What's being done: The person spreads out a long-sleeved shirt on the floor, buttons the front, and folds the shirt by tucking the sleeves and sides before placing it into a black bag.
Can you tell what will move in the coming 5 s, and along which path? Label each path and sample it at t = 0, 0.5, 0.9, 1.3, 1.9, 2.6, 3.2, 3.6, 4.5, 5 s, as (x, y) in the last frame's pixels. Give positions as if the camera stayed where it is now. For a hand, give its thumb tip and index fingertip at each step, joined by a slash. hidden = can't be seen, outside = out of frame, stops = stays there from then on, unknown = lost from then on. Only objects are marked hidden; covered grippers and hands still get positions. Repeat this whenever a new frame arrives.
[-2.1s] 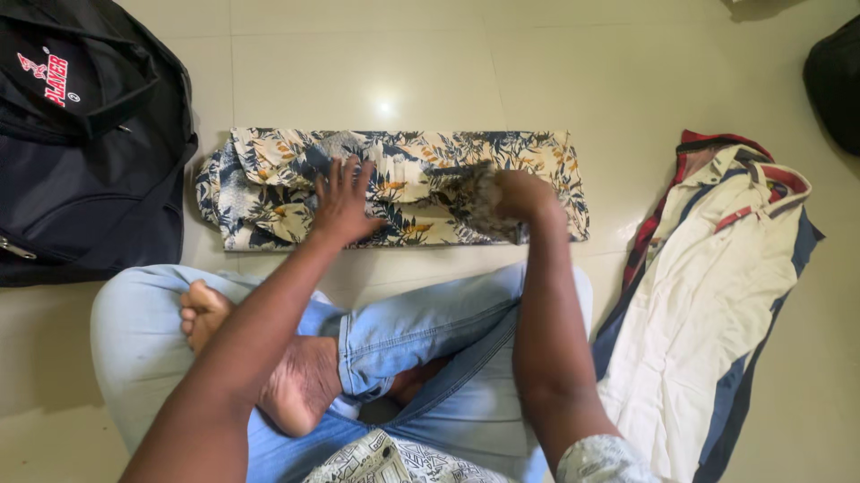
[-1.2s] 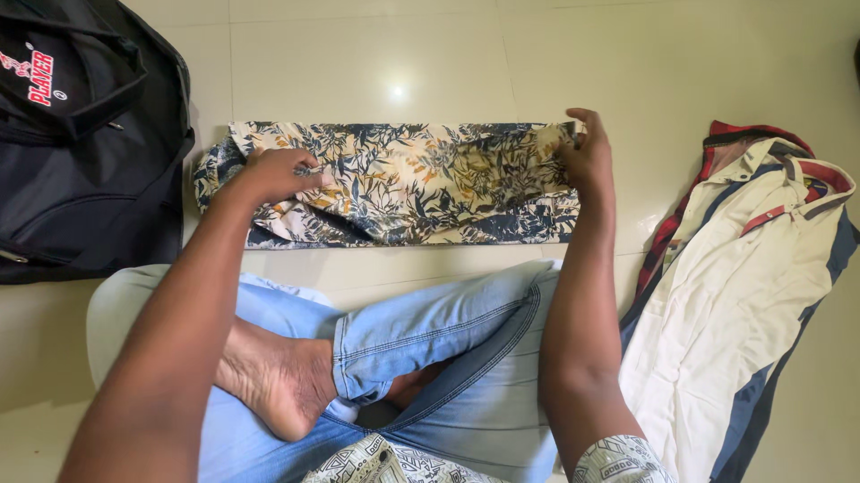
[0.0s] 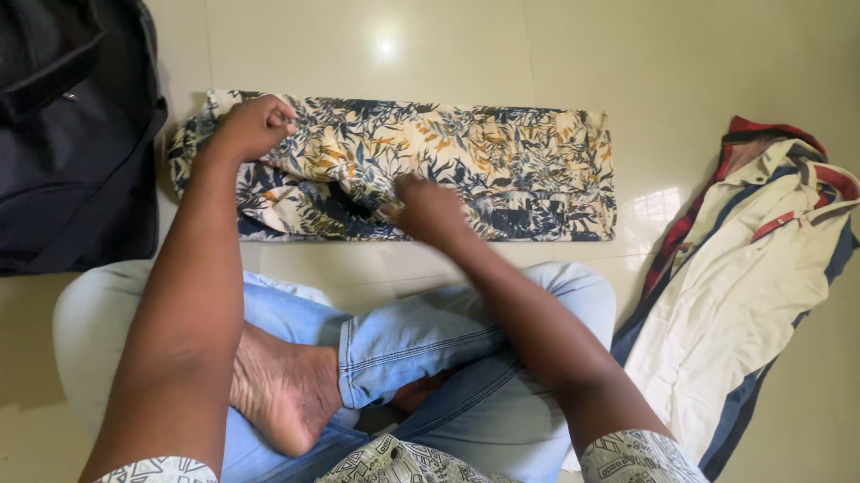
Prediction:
leaf-print shirt: (396, 170) (392, 172) (393, 168) (393, 161) (365, 161) (384, 160) (333, 155) (331, 153) (333, 157) (337, 157)
left hand: (292, 132)/(290, 120) (291, 123)/(287, 101) (408, 189)/(393, 145) (326, 148)/(297, 111) (350, 159)/(322, 120) (429, 167)/(412, 129) (362, 128)/(383, 134) (363, 116)/(389, 120) (399, 191)/(391, 184) (381, 188)/(363, 179)
right hand: (399, 207)/(414, 193) (434, 196)/(433, 191) (535, 136)/(558, 108) (533, 134)/(554, 108) (584, 139)/(590, 150) (582, 135)/(589, 126) (523, 97)/(514, 96) (442, 153)/(458, 118) (475, 143)/(479, 137) (476, 153)/(482, 151)

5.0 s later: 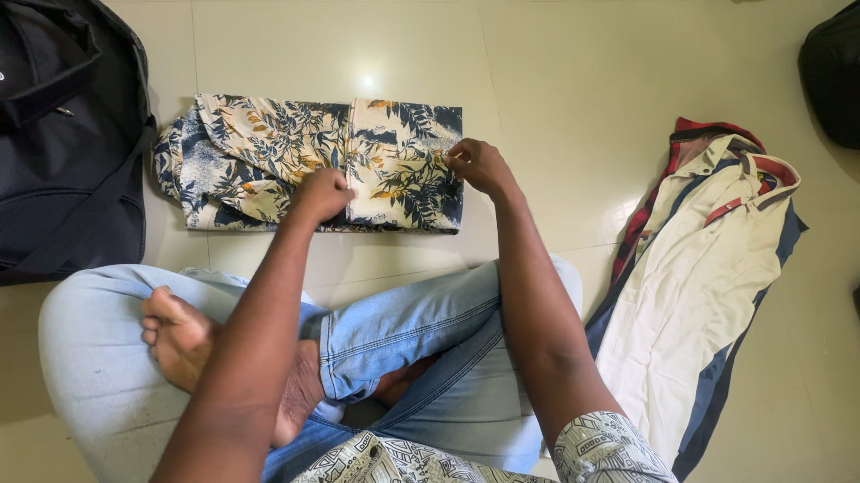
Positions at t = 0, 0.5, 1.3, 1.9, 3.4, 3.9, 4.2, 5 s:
leaf-print shirt: (316, 164) (314, 164) (313, 164) (303, 160) (310, 163) (307, 151) (308, 148) (385, 158)
left hand: (358, 194)/(341, 186) (377, 189)/(365, 186) (369, 169)/(343, 166) (355, 140)/(346, 104) (370, 161)/(345, 127) (365, 146)/(337, 107) (361, 147)/(335, 110) (407, 172)/(392, 137)
right hand: (448, 159)/(454, 158) (418, 157)/(433, 128) (433, 139)/(442, 114) (415, 150)/(417, 123) (408, 146)/(421, 117) (426, 134)/(447, 111) (378, 154)/(382, 122) (516, 136)/(510, 143)

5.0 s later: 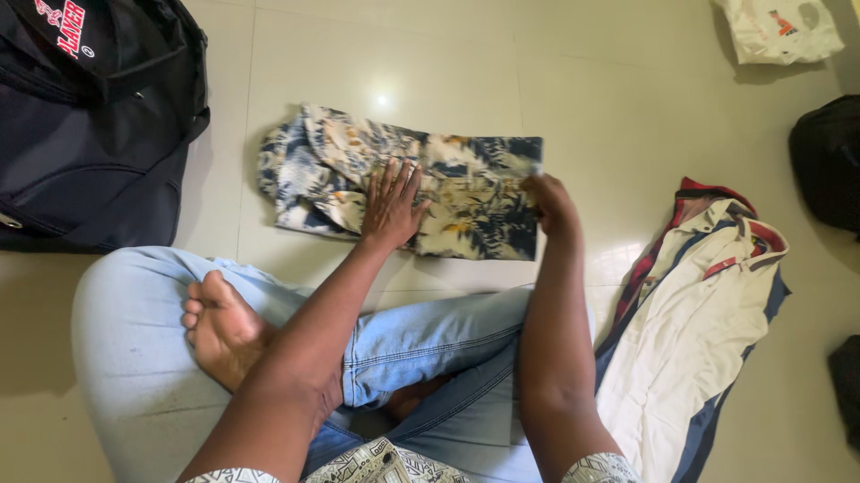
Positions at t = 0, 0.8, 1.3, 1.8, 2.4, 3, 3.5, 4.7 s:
leaf-print shirt: (407, 185) (398, 173) (415, 175) (411, 174) (416, 200) (404, 191) (412, 195) (411, 202)
left hand: (429, 201)/(418, 167) (355, 162)/(380, 151) (364, 165)/(359, 147) (381, 162)/(372, 166) (331, 143)/(332, 154) (348, 143)/(337, 147) (357, 177)/(343, 178) (427, 276)/(421, 261)
right hand: (533, 178)/(526, 184) (430, 159)/(437, 148) (436, 178)/(447, 157) (458, 145)/(450, 151) (381, 262)/(371, 226) (467, 189)/(475, 183) (472, 208)/(479, 206) (406, 227)/(421, 211)

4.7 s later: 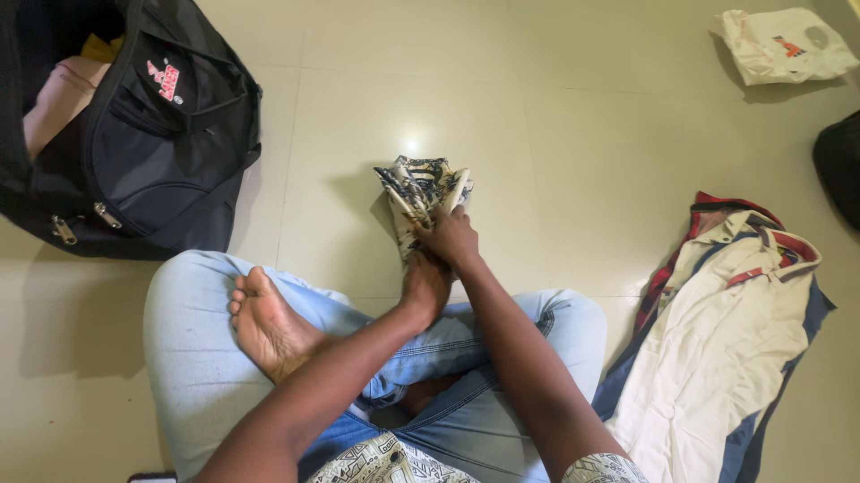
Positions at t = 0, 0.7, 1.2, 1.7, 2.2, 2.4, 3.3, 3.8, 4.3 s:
leaf-print shirt: (425, 208) (424, 206) (450, 200) (528, 176) (409, 63) (319, 77) (356, 116) (358, 124) (369, 109)
black duffel bag with red logo: (128, 127) (112, 115) (231, 110) (360, 149) (357, 157) (376, 163) (368, 156) (366, 153) (366, 149)
left hand: (438, 273)/(433, 260) (99, 137)/(29, 118) (271, 93)/(254, 99) (375, 143)/(359, 146) (300, 116)/(284, 84) (294, 114)/(279, 87) (301, 115)/(270, 78) (305, 117)/(275, 73) (293, 121)/(293, 80)
right hand: (419, 228)/(434, 216) (432, 217)/(442, 210) (458, 205)/(465, 197) (532, 185)/(543, 192) (445, 105)/(448, 78) (365, 108)/(358, 84) (379, 103)/(385, 90) (354, 119)/(357, 99) (414, 154)/(406, 126)

